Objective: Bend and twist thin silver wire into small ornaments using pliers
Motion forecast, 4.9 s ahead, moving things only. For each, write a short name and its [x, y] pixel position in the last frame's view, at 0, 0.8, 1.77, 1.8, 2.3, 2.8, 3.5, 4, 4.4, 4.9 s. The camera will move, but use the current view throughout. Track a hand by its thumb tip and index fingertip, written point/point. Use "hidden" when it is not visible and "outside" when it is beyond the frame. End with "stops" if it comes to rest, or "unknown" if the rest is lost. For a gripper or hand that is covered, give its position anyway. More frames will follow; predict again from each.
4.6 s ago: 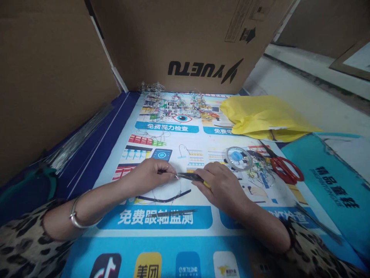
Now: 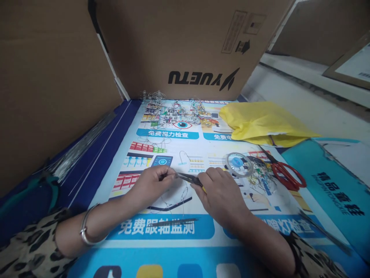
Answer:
looped silver wire flower: [176, 189] [174, 182] [170, 196] stops
left hand: [175, 177]/[175, 182] [174, 176]/[174, 181] [177, 179]/[175, 184] [177, 180]/[175, 185] [175, 184]/[174, 189] stops

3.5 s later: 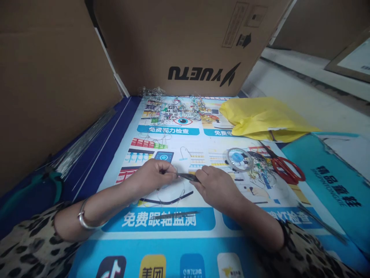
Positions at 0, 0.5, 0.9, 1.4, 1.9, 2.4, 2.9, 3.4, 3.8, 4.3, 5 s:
looped silver wire flower: [172, 190] [172, 189] [172, 190] [172, 190] [173, 189] [174, 186] [173, 185] [174, 185] [174, 184] [176, 174] [172, 173]
left hand: [178, 175]/[174, 181] [176, 175]/[174, 181] [178, 176]/[173, 183] [177, 176]/[173, 183] [175, 177]/[174, 181] [180, 175]/[181, 176] [178, 173]/[177, 178] [179, 172]/[176, 178] [179, 172]/[176, 178] [172, 168]/[175, 174] [168, 171]/[171, 176]
right hand: [192, 182]/[197, 180] [194, 182]/[198, 179] [200, 179]/[203, 181] [198, 180]/[201, 181] [197, 181]/[200, 181] [193, 182]/[197, 181] [192, 179]/[195, 179] [191, 180]/[195, 180] [191, 179]/[195, 180] [198, 178]/[203, 178] [191, 180]/[199, 184]

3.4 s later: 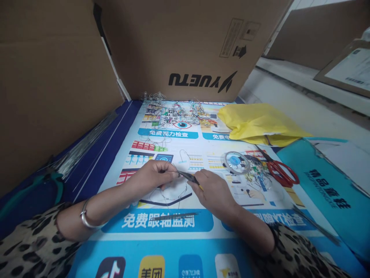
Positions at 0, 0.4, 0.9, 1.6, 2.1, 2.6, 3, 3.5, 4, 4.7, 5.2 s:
yellow-handled pliers: [193, 178] [193, 177] [194, 175] [191, 178] [189, 178] [189, 179] [190, 179] [198, 181] [197, 185] [194, 191] [195, 185]
looped silver wire flower: [173, 186] [174, 185] [176, 176] [172, 173] [173, 172] [173, 173] [174, 175] [175, 186] [175, 195] [173, 209] [173, 196]
left hand: [178, 174]/[175, 180] [179, 173]/[176, 179] [172, 170]/[175, 176] [168, 172]/[171, 177] [167, 171]/[172, 177] [168, 172]/[169, 181] [170, 173]/[171, 181] [178, 177]/[178, 182] [178, 184]/[177, 191] [177, 194]/[177, 195] [179, 185]/[176, 188]
right hand: [190, 182]/[194, 182] [190, 181]/[193, 182] [197, 180]/[201, 180] [190, 182]/[197, 186] [188, 182]/[195, 186] [188, 183]/[195, 187] [189, 184]/[195, 186] [195, 188]/[200, 186] [195, 190]/[198, 189] [191, 195]/[195, 193] [191, 188]/[195, 187]

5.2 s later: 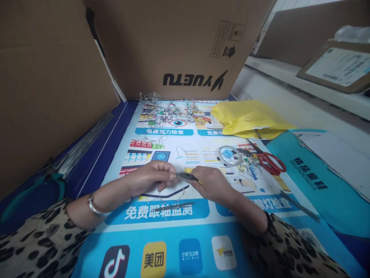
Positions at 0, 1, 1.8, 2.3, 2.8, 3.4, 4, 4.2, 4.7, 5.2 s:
yellow-handled pliers: [192, 178] [196, 156] [197, 154] [196, 156] [196, 157] [193, 157] [183, 166] [181, 167] stops
looped silver wire flower: [172, 188] [166, 180] stops
short silver wire piece: hidden hidden hidden hidden hidden [162, 146] [164, 154] [162, 154] [163, 162] [165, 164]
left hand: [177, 176]/[174, 179] [164, 154]/[160, 163] [160, 149]/[161, 152] [159, 148]/[160, 152] [158, 148]/[160, 152] [160, 147]/[159, 140] [162, 146]/[170, 149] [159, 145]/[165, 150] [162, 150]/[163, 155] [165, 153]/[164, 157]
right hand: [188, 180]/[192, 180] [196, 158]/[202, 158] [198, 157]/[205, 158] [198, 159]/[203, 161] [198, 160]/[204, 161] [192, 160]/[197, 162] [180, 169]/[185, 170] [179, 171]/[184, 170] [181, 170]/[183, 160] [185, 168]/[182, 162]

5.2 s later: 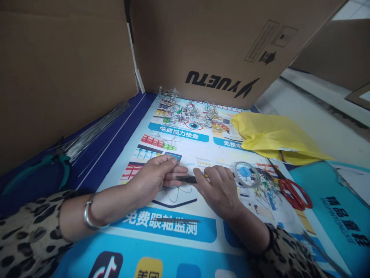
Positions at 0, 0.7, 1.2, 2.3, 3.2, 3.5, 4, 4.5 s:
yellow-handled pliers: [191, 179] [191, 181] [191, 183] [191, 184] [195, 179] [194, 180] [185, 181] [183, 184]
left hand: [180, 159]/[178, 163] [182, 160]/[178, 166] [183, 161]/[177, 169] [187, 163]/[181, 170] [179, 155]/[179, 162] [181, 156]/[182, 163] [181, 159]/[185, 163] [181, 162]/[184, 164]
right hand: [197, 179]/[195, 171] [198, 180]/[196, 174] [192, 186]/[198, 184] [193, 187]/[200, 190] [193, 182]/[198, 181] [197, 180]/[197, 174] [196, 178]/[188, 172] [195, 181]/[186, 175]

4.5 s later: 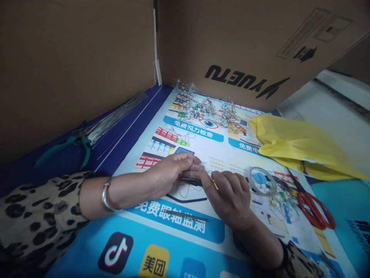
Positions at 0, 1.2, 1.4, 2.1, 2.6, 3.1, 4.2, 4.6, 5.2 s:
left hand: [197, 159]/[201, 161] [197, 159]/[202, 166] [197, 160]/[202, 166] [200, 161]/[203, 165] [197, 157]/[199, 159] [196, 167]/[193, 173] [195, 171]/[191, 175] stops
right hand: [208, 179]/[201, 172] [207, 181]/[200, 173] [206, 181]/[200, 174] [205, 181]/[201, 176] [210, 180]/[207, 171] [212, 179]/[209, 173] [208, 181]/[206, 176] [203, 186]/[205, 182] [203, 184]/[205, 180]

